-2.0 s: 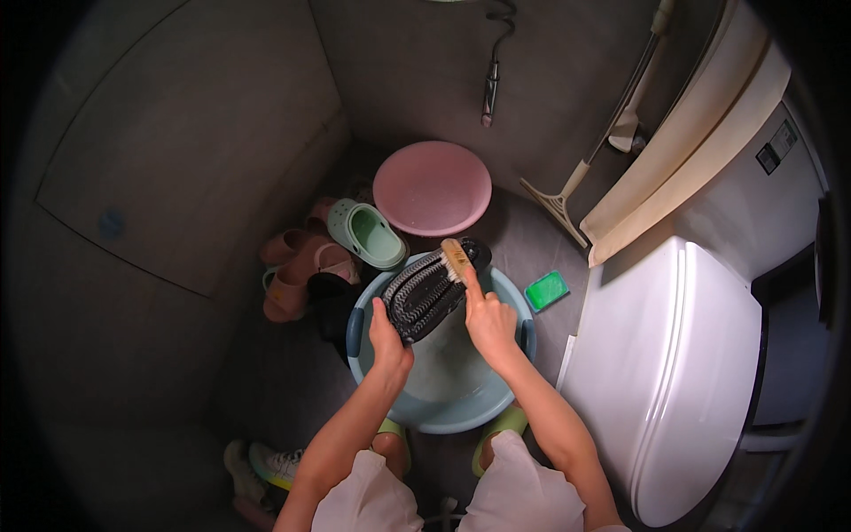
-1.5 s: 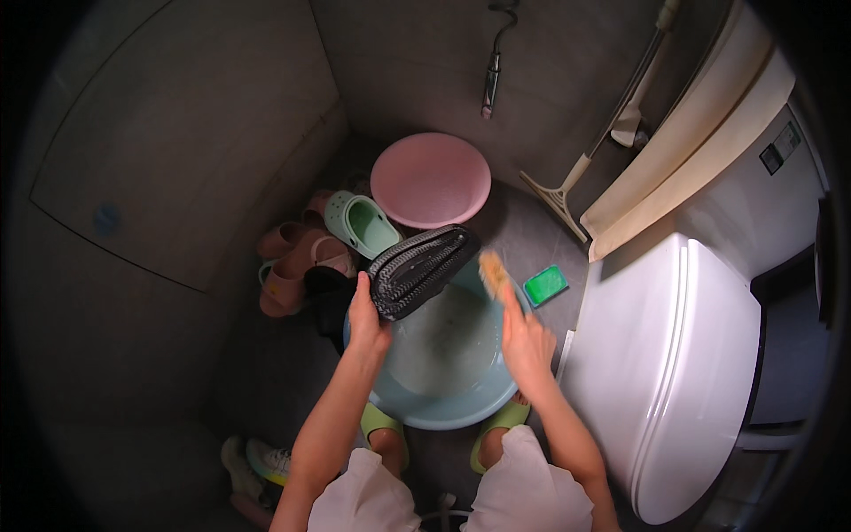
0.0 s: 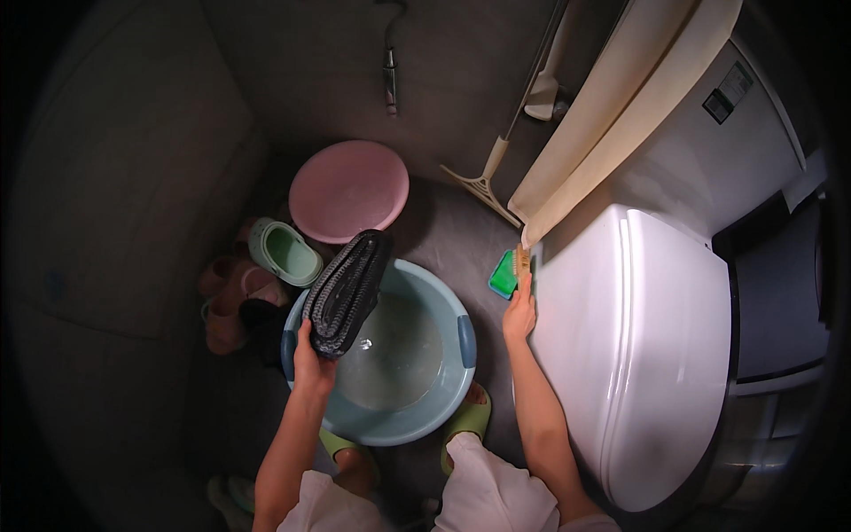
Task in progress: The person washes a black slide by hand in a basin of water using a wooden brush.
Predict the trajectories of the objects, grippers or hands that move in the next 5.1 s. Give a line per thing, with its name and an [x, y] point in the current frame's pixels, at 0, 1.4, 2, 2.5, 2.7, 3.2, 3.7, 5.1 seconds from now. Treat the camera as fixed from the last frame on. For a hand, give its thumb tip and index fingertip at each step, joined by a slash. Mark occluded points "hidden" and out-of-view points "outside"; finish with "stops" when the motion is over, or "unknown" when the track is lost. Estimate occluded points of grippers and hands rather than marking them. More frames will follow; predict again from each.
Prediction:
wooden scrub brush: [523, 267] [340, 332] [386, 256] [378, 264] [343, 302] [405, 238] [394, 261] [367, 286]
left hand: [306, 320]/[321, 312] [300, 327]/[320, 317] [308, 328]/[319, 323] [329, 334]/[322, 336] [332, 334]/[322, 331] [333, 338]/[322, 330] [324, 338]/[321, 334] [301, 329]/[318, 328]
right hand: [515, 293]/[529, 273] [377, 352]/[358, 329] [396, 297]/[383, 272] [397, 309]/[384, 282] [381, 333]/[365, 305] [412, 276]/[409, 247] [408, 294]/[412, 262] [392, 332]/[379, 307]

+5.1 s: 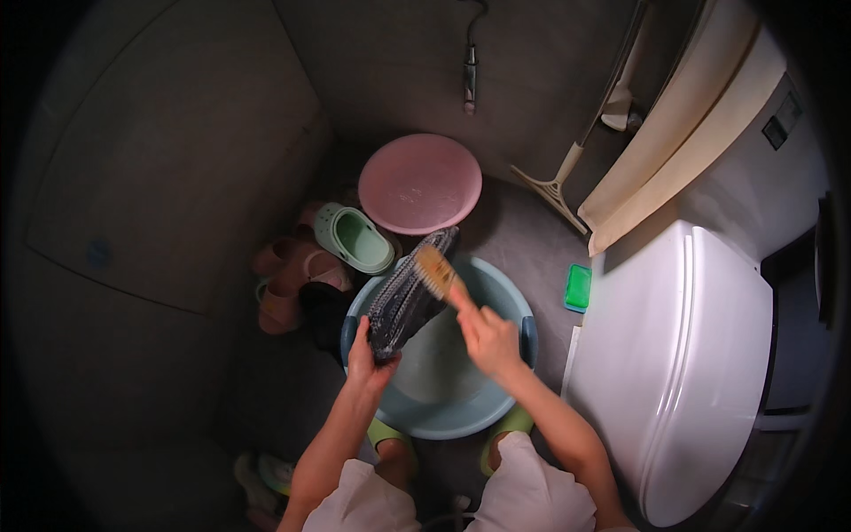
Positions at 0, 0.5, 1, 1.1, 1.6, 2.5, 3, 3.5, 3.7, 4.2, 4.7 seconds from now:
black slide sandal: [408, 294] [414, 286] [418, 285] [417, 295] [432, 287] [429, 309] [426, 301] [443, 293] [432, 297] [421, 292] [451, 294]
wooden scrub brush: [441, 278] [407, 332] [413, 328] [446, 291] [420, 294] [433, 277] [471, 260] [425, 322] [467, 282] [456, 273] [427, 292]
left hand: [365, 315]/[382, 315] [367, 319]/[380, 321] [366, 312]/[384, 311] [366, 311]/[388, 306] [359, 305]/[388, 295] [347, 322]/[403, 301] [424, 338]/[405, 319] [408, 348]/[398, 325] [417, 345]/[402, 322] [412, 338]/[393, 315] [388, 307]/[410, 302]
right hand: [461, 326]/[452, 299] [444, 362]/[426, 337] [450, 357]/[437, 329] [466, 328]/[460, 299] [444, 349]/[427, 318] [459, 336]/[446, 300] [483, 311]/[479, 275] [460, 358]/[449, 326] [479, 334]/[477, 299] [474, 320]/[472, 284] [450, 334]/[445, 299]

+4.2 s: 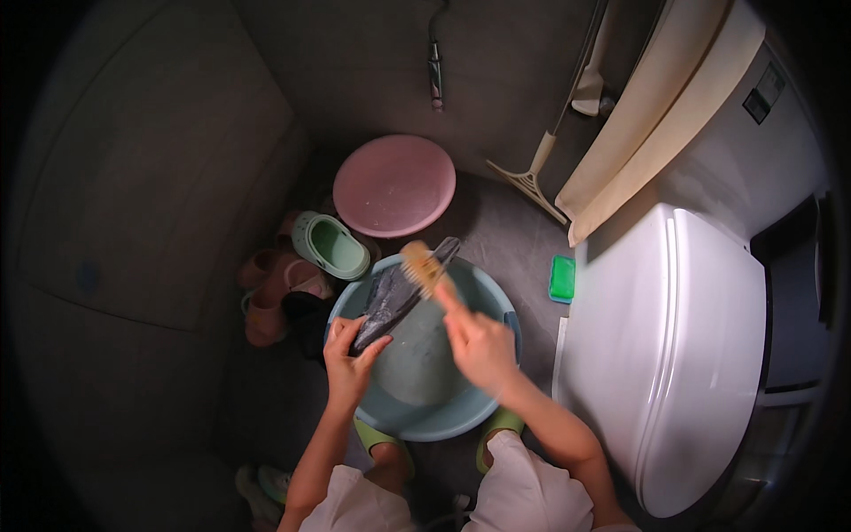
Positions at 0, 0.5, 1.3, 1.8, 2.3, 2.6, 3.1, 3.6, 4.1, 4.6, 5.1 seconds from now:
black slide sandal: [398, 295] [430, 295] [410, 290] [358, 276] [379, 268] [387, 266] [390, 271] [428, 277] [430, 280] [417, 293] [421, 293]
wooden scrub brush: [431, 274] [403, 295] [447, 281] [430, 277] [397, 316] [399, 324] [450, 285] [400, 317] [411, 315] [450, 273] [493, 251]
left hand: [392, 342]/[372, 320] [367, 312]/[389, 306] [361, 295]/[381, 293] [369, 307]/[379, 307] [356, 315]/[377, 303] [367, 310]/[370, 332] [363, 313]/[387, 302] [371, 315]/[388, 308] [371, 315]/[383, 317] [366, 317]/[376, 319] [362, 316]/[372, 316]
right hand: [453, 320]/[448, 285] [430, 335]/[421, 301] [466, 334]/[465, 298] [449, 341]/[435, 308] [444, 356]/[420, 331] [451, 360]/[426, 336] [467, 351]/[460, 319] [440, 361]/[428, 330] [447, 347]/[434, 321] [472, 315]/[466, 285] [498, 291]/[498, 261]

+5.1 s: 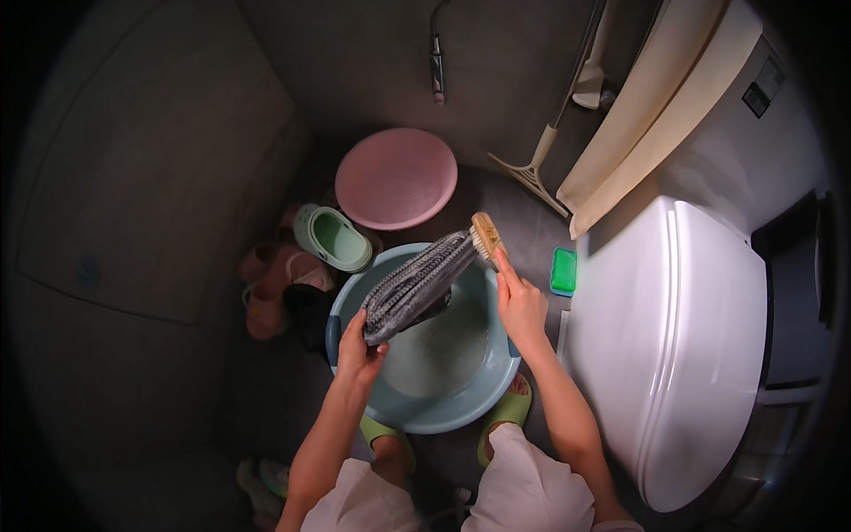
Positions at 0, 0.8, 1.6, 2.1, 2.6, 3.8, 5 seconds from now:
wooden scrub brush: [489, 242] [451, 267] [391, 305] [467, 242] [484, 239] [446, 259] [393, 295]
left hand: [361, 310]/[370, 309] [360, 312]/[372, 309] [342, 310]/[363, 295] [384, 319]/[368, 307] [383, 325]/[369, 321] [347, 316]/[363, 309] [342, 307]/[365, 298]
right hand: [495, 282]/[495, 252] [468, 312]/[462, 284] [433, 339]/[418, 309] [477, 280]/[474, 250] [485, 278]/[486, 247] [456, 304]/[453, 271] [420, 348]/[399, 323]

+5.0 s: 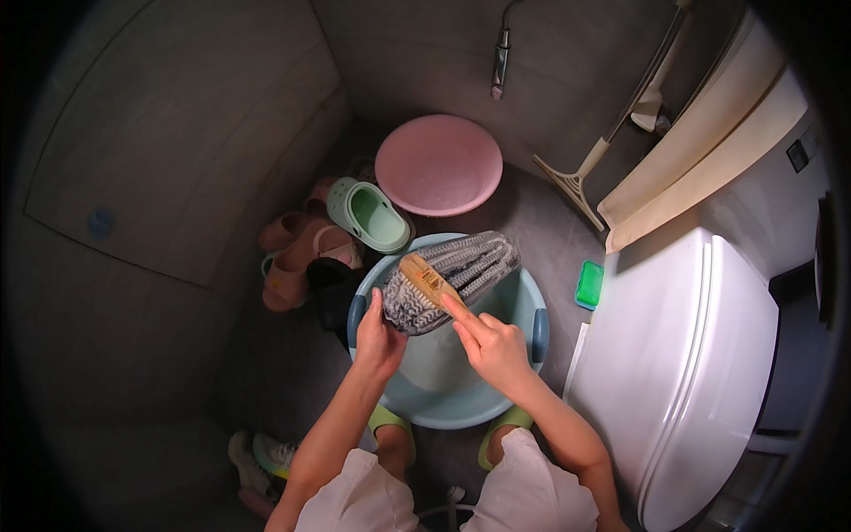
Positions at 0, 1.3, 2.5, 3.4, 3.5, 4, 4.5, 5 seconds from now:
black slide sandal: [453, 275] [445, 281] [444, 278] [451, 265] [446, 266] [449, 276] [440, 271] [458, 313]
wooden scrub brush: [432, 283] [460, 305] [421, 346] [423, 326] [421, 324] [433, 306] [499, 237] [495, 274]
left hand: [373, 288]/[397, 282] [396, 304]/[392, 290] [385, 313]/[395, 315] [413, 317]/[401, 303] [411, 319]/[399, 304] [398, 330]/[391, 314] [412, 303]/[398, 268] [448, 297]/[446, 270]
right hand: [452, 341]/[436, 313] [485, 341]/[476, 311] [470, 361]/[453, 342] [459, 359]/[444, 335] [462, 354]/[448, 330] [468, 339]/[453, 311] [508, 277]/[511, 249] [503, 314]/[507, 285]

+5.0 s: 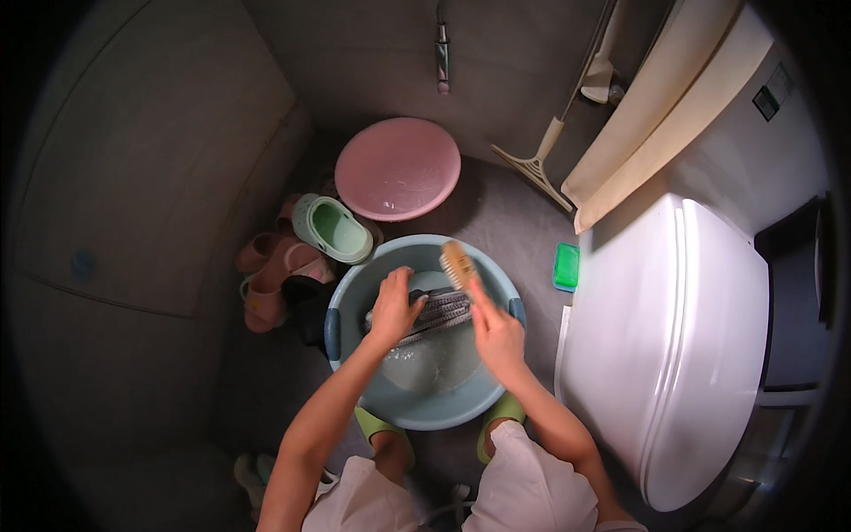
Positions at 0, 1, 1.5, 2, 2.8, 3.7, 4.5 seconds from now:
black slide sandal: [432, 313] [416, 292] [400, 305] [411, 302] [382, 318] [386, 328] [425, 309]
wooden scrub brush: [461, 270] [452, 293] [429, 301] [441, 294] [375, 333] [425, 309] [467, 283]
left hand: [421, 298]/[414, 271] [421, 320]/[418, 300] [408, 324]/[398, 304] [427, 322]/[418, 306] [355, 356]/[351, 338] [375, 366]/[373, 345] [428, 371]/[424, 328]
right hand: [475, 309]/[474, 280] [477, 338]/[475, 305] [456, 349]/[444, 321] [463, 346]/[450, 316] [412, 357]/[397, 332] [444, 336]/[436, 310] [489, 317]/[488, 289]

